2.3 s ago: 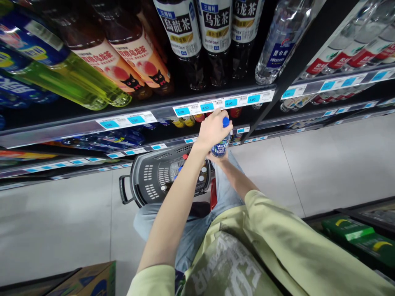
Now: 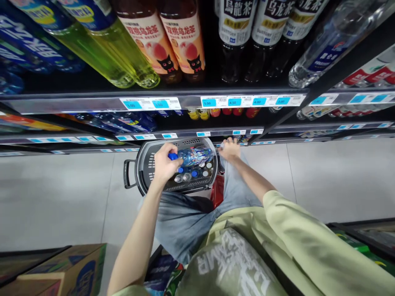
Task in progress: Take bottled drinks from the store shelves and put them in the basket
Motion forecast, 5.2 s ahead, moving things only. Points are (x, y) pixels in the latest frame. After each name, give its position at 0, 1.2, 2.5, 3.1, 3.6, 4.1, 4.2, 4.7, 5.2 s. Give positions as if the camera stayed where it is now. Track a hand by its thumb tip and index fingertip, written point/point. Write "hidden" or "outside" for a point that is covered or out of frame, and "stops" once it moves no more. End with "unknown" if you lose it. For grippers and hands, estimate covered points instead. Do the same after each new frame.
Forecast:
blue-capped blue drink bottle: (191, 156) (172, 169) hidden (169, 176) stops
left hand: (179, 161)/(174, 156) (176, 168)/(171, 171) unknown

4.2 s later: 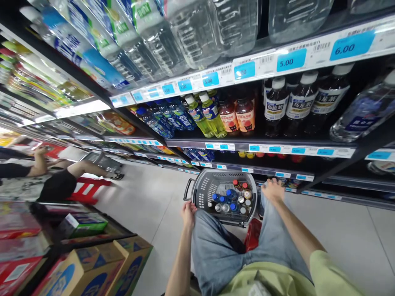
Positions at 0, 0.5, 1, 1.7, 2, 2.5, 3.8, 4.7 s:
blue-capped blue drink bottle: (156, 124) (156, 124) (156, 124) (156, 124) (155, 127) (161, 128) (188, 216) (188, 208)
left hand: (191, 199)/(191, 201) (197, 198)/(195, 200) (177, 168)/(175, 168) (152, 117)/(148, 111) (148, 117)/(144, 110) (163, 123)/(160, 121) (181, 200)/(181, 202) (179, 194)/(182, 194)

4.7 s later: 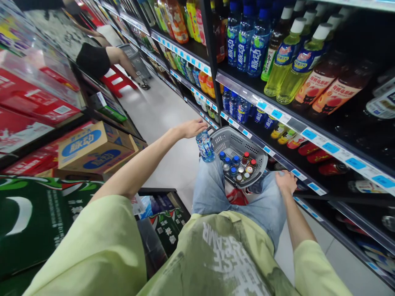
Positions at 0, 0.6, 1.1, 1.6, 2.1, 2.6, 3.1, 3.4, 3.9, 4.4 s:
blue-capped blue drink bottle: (205, 145) (207, 146) (208, 145) (198, 148) (205, 148) (203, 146) (208, 143) (208, 142) (207, 143) (203, 147)

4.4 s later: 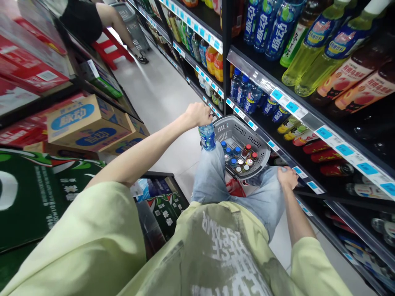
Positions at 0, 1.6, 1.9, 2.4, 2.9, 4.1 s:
blue-capped blue drink bottle: (207, 135) hidden (208, 132) (214, 126) (224, 130) (222, 138)

